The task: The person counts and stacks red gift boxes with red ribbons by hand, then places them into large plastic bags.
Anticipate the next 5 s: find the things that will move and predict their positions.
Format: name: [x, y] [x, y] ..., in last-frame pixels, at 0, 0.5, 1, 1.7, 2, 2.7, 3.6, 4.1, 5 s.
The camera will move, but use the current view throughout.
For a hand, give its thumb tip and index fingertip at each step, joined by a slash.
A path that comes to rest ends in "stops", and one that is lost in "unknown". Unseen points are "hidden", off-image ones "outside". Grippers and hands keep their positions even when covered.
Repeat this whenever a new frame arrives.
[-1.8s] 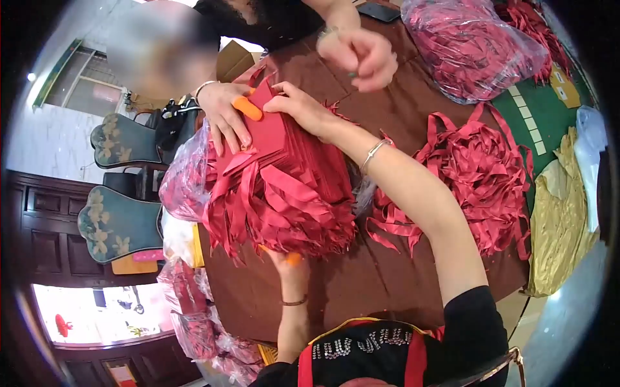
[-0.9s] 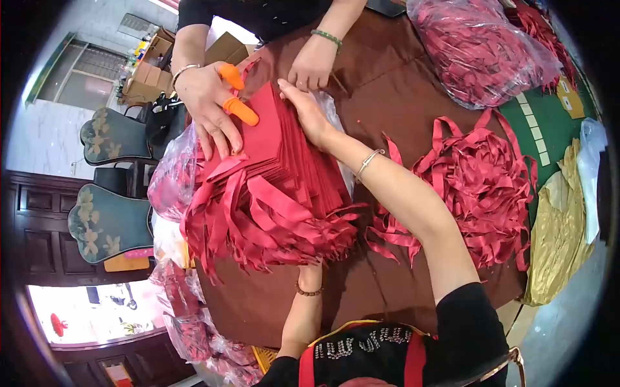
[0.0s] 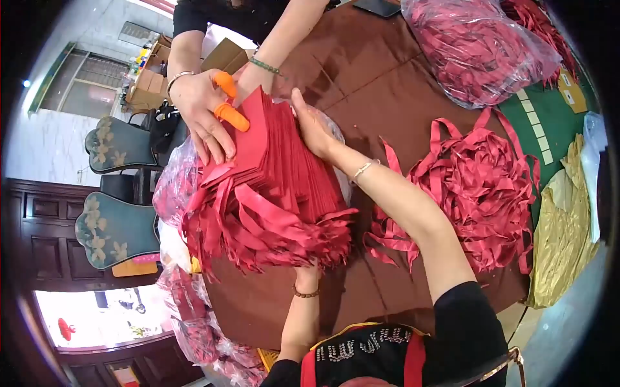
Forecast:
stack of flat red gift boxes with ribbons: [266, 186] [269, 185] [271, 183] [287, 163] [295, 156] [307, 149] [314, 169] [285, 199] [291, 181]
large clear plastic bag: [341, 174] [341, 174] [328, 158] [328, 148] [333, 150] [360, 172] [270, 173] [282, 168] [341, 160]
left hand: [314, 237]/[300, 226] [297, 244]/[291, 237] [316, 240]/[300, 226] [311, 227]/[301, 218] [312, 216]/[303, 208] [336, 212]/[331, 202] [342, 233]/[339, 213] [298, 254]/[293, 220] [273, 207]/[283, 192]
right hand: [293, 96]/[281, 99] [309, 103]/[281, 117] [325, 150]/[332, 145] [352, 173]/[341, 154] [358, 168]/[343, 152] [357, 233]/[364, 224] [349, 249]/[355, 244] [348, 234]/[346, 216] [333, 243]/[329, 224]

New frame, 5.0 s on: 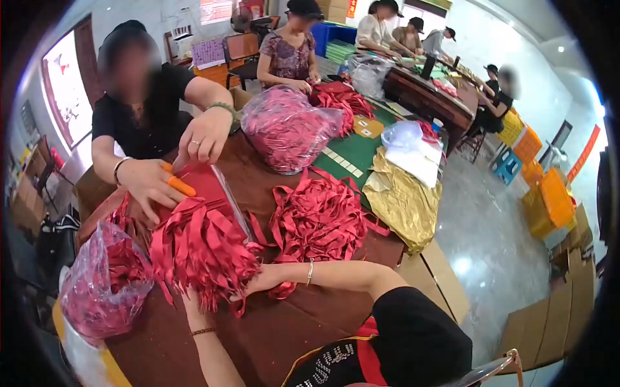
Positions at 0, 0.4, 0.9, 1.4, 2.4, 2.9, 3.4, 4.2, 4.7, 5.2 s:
stack of flat red gift boxes with ribbons: [203, 234] [209, 233] [211, 224] stops
large clear plastic bag: [234, 211] [241, 211] [262, 193] [224, 229] [231, 258] [229, 258] [217, 262] [182, 256] [189, 236] [212, 219]
left hand: [186, 273]/[189, 262] [192, 264]/[196, 255] [186, 278]/[177, 272] [219, 300]/[214, 292] [207, 294]/[219, 274] [197, 293]/[204, 275] [183, 293]/[188, 281] [150, 289]/[157, 274] [149, 262]/[158, 233] [171, 187]/[182, 176]
right hand: [243, 288]/[233, 276] [236, 289]/[231, 286] [248, 289]/[251, 289] [251, 289]/[249, 288] [260, 282]/[260, 279] [273, 270]/[280, 263] [259, 258]/[254, 250] [253, 246]/[242, 242] [277, 226]/[271, 223] [280, 222]/[270, 222]

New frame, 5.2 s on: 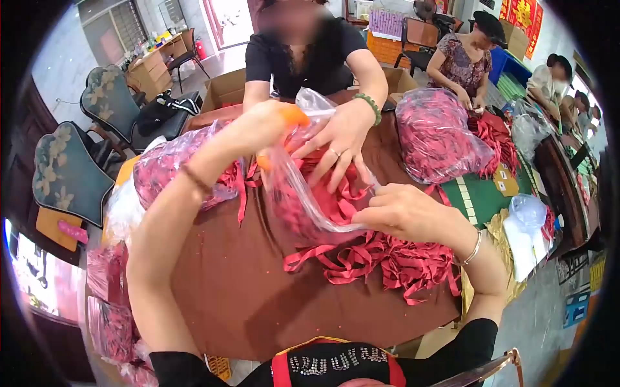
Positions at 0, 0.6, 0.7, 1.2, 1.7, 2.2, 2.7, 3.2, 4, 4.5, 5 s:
large clear plastic bag: [315, 184] [332, 185] [333, 179] [328, 181] [318, 178] [308, 180] [309, 178] [306, 176] [286, 172] [289, 176] [289, 177]
left hand: [290, 134]/[307, 130] [313, 153]/[313, 153] [312, 157]/[309, 157] [318, 159]/[322, 154] [312, 159]/[317, 155] [308, 151]/[306, 155] [302, 145]/[281, 114] [288, 148]/[300, 141] [213, 171]/[220, 127] [247, 149]/[252, 136] [276, 157]/[275, 149]
right hand: [375, 223]/[366, 217] [410, 201]/[403, 198] [407, 184]/[404, 181] [350, 181]/[350, 148] [350, 120]/[343, 126] [319, 131]/[317, 140] [318, 137]/[321, 147] [316, 150]/[316, 154] [301, 154]/[308, 159] [298, 159]/[306, 164] [297, 153]/[304, 158]

